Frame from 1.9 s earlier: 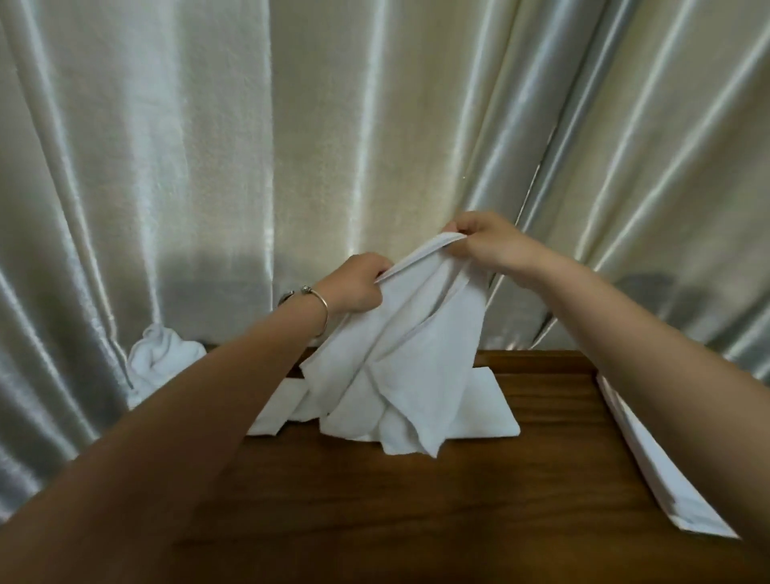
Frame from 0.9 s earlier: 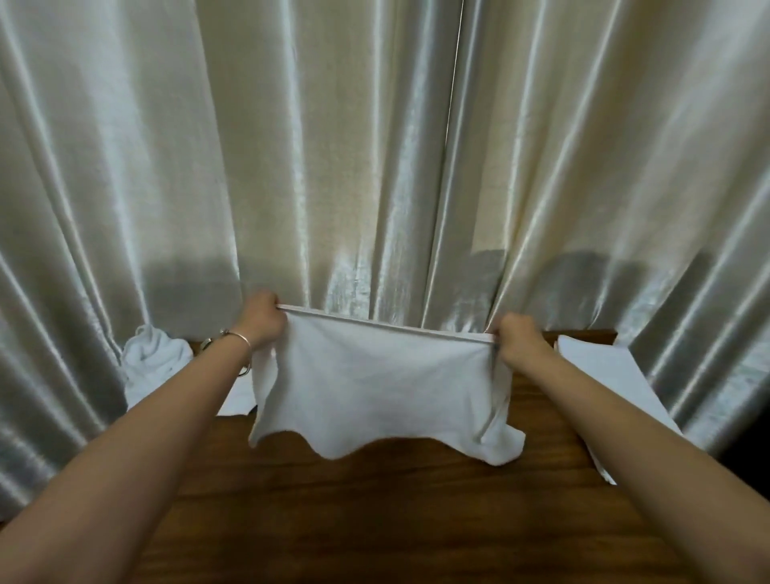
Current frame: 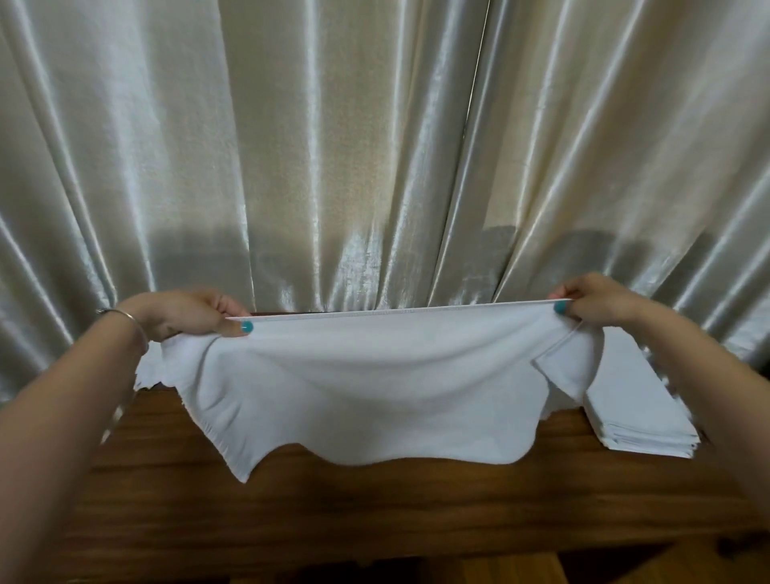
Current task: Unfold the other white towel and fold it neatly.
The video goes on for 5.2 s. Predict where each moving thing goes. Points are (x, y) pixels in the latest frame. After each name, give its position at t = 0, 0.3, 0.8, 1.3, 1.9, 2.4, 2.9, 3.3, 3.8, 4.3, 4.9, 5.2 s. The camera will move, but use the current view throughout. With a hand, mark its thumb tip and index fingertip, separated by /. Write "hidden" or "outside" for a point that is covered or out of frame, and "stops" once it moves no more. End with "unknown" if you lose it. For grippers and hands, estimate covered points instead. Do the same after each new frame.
white towel: (385, 383) (392, 414) (398, 484) (397, 478) (414, 488) (398, 476) (397, 477) (401, 472) (391, 468) (342, 469) (300, 472) (290, 475)
left hand: (249, 335)/(248, 348) (249, 333)/(249, 347) (293, 398)/(286, 387) (274, 392)/(271, 393) (418, 413)/(427, 404) (562, 511)/(541, 463) (600, 556)/(572, 536) (605, 550)/(600, 544) (512, 465)/(514, 465) (343, 512)/(332, 526) (227, 539)/(241, 527) (187, 534)/(192, 532)
right hand: (563, 307)/(554, 315) (582, 317)/(574, 320) (507, 388)/(505, 386) (511, 385)/(517, 386) (539, 396)/(548, 398) (546, 365)/(548, 365) (542, 387)/(551, 399) (546, 386)/(551, 392) (497, 365)/(491, 368) (373, 359)/(366, 363) (281, 373)/(279, 377) (266, 392)/(266, 390)

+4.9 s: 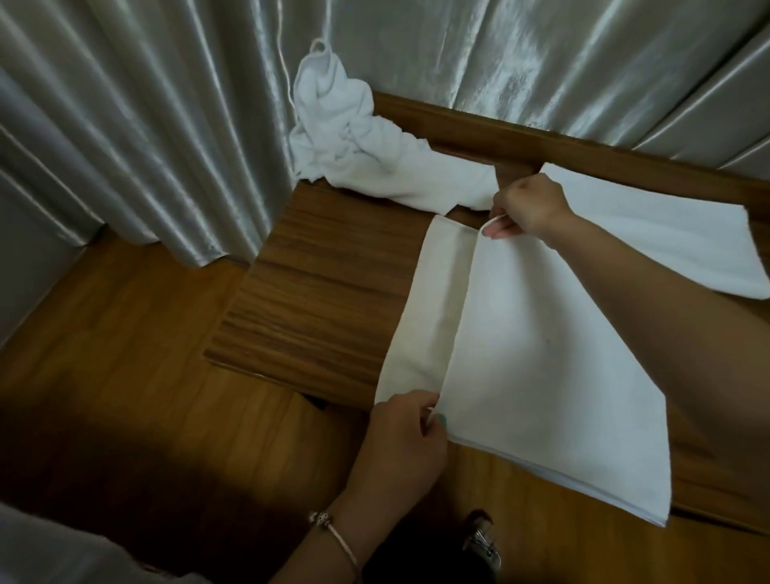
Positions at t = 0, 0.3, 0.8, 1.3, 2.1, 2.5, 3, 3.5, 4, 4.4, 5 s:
white towel: (529, 355) (503, 349) (508, 341) (495, 333) (471, 356) (471, 356) (471, 349) (524, 334) (692, 260) outside outside
left hand: (440, 406)/(453, 396) (388, 381)/(386, 376) (420, 359)/(415, 365) (371, 327)/(367, 334) (354, 369)/(334, 376) (346, 382)/(326, 378) (423, 200)/(426, 202) (502, 166)/(501, 194) outside unknown
right hand: (500, 208)/(493, 214) (464, 228)/(459, 226) (471, 203)/(477, 208) (463, 174)/(465, 177) (401, 218)/(408, 221) (391, 228)/(403, 212) (414, 221)/(427, 204) (502, 214)/(545, 187) (729, 136)/outside outside unknown

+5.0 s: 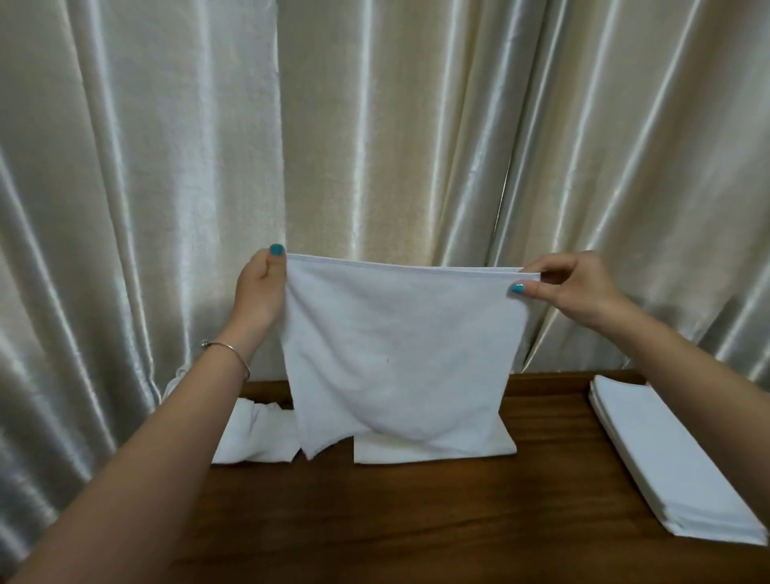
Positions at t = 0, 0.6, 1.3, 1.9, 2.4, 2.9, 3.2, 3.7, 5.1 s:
white towel: (397, 349) (432, 437) (443, 506) (449, 528) (447, 526) (446, 507) (434, 454) (428, 443) (430, 404)
left hand: (278, 244)/(289, 267) (312, 321)/(330, 327) (400, 408)/(401, 424) (427, 428)/(445, 439) (423, 433)/(430, 434) (424, 420)/(435, 420) (417, 379)/(417, 377) (418, 464)/(412, 443) (357, 378)/(354, 366)
right hand: (511, 289)/(516, 279) (546, 326)/(554, 338) (478, 415)/(484, 419) (436, 438)/(436, 430) (441, 463)/(437, 428) (443, 461)/(416, 410) (417, 399)/(425, 394) (432, 328)/(444, 335) (501, 373)/(500, 371)

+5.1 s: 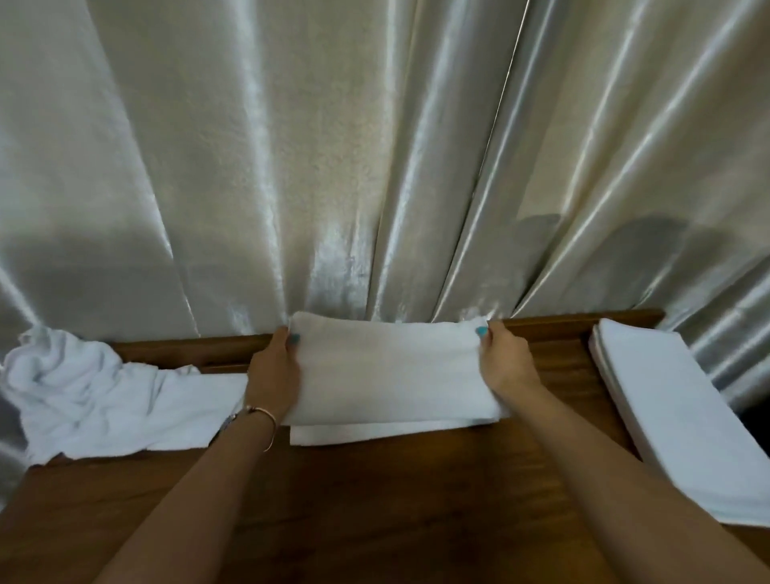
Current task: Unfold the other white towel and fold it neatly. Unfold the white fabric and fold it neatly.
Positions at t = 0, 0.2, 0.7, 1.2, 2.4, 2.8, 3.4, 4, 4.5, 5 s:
white towel: (391, 371) (381, 365) (395, 384) stops
white fabric with frayed edge: (108, 403) (108, 403) (108, 403) (108, 403) (108, 403) (108, 403) (135, 405) (70, 431) outside outside
left hand: (285, 343)/(283, 323) (285, 345)/(280, 337) (312, 369)/(303, 358) (315, 378)/(301, 367) (392, 389)/(373, 353) (319, 349)/(314, 340) (128, 428)/(129, 412) (69, 377)/(85, 386) (146, 381)/(141, 407) (323, 497)/(328, 456)
right hand: (489, 330)/(488, 325) (465, 325)/(465, 321) (467, 348)/(471, 349) (457, 354)/(465, 346) (413, 373)/(431, 342) (436, 357)/(443, 346) (358, 393)/(355, 369) (111, 396)/(126, 360) (183, 397)/(197, 435) (429, 447)/(465, 468)

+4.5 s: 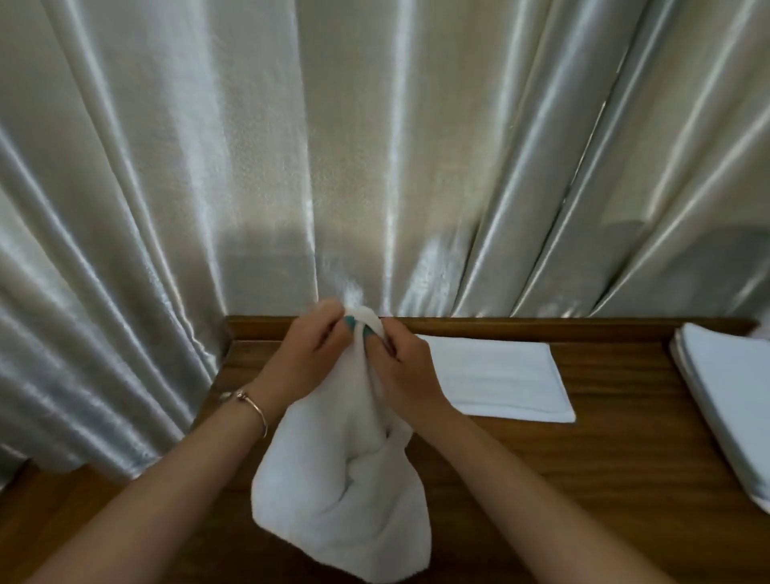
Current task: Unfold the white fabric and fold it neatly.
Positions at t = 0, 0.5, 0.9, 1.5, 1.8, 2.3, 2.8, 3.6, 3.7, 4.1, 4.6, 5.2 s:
white fabric with frayed edge: (343, 464) (533, 505) (562, 530) (484, 512) (488, 508) (500, 514) (498, 464) outside outside (531, 570) (502, 536) (509, 521)
left hand: (349, 317)/(338, 337) (476, 390)/(478, 365) (464, 422)/(466, 434) (430, 441)/(434, 434) (441, 421)/(435, 399) (411, 410)/(411, 407) (367, 371)/(384, 373) (305, 422)/(331, 442) (285, 451)/(315, 486) (394, 405)/(385, 415) (371, 418)/(376, 414) (347, 400)/(339, 398)
right hand: (367, 331)/(376, 356) (548, 367)/(575, 380) (625, 452)/(647, 436) (509, 430)/(514, 437) (540, 432)/(538, 421) (536, 459)/(535, 440) (623, 427)/(616, 427) outside outside (718, 414)/(727, 420) (644, 441)/(635, 428) (666, 402)/(673, 405)

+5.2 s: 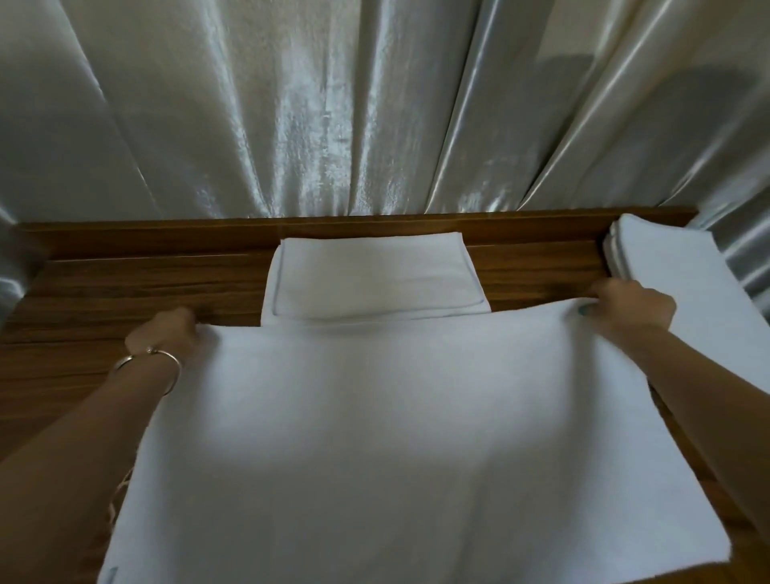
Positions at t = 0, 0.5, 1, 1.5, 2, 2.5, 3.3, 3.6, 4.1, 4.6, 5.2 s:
white fabric with frayed edge: (403, 452) (397, 447) (381, 478) (375, 487) (378, 488) (376, 483) (407, 417) (416, 479) (356, 249) (343, 287) (343, 214)
left hand: (199, 328)/(191, 326) (228, 318)/(215, 330) (344, 333)/(343, 351) (353, 351)/(363, 360) (353, 358)/(364, 361) (339, 366)/(349, 382) (437, 577)/(411, 482) (297, 416)/(300, 411) (94, 90)/(119, 123) outside/(61, 14) outside
right hand: (592, 303)/(599, 305) (555, 302)/(567, 308) (400, 323)/(405, 329) (367, 346)/(367, 339) (362, 360)/(364, 346) (412, 347)/(385, 338) (419, 311)/(431, 310) (527, 283)/(525, 294) (687, 149)/(638, 139) outside/(748, 42) (719, 88)/(697, 27)

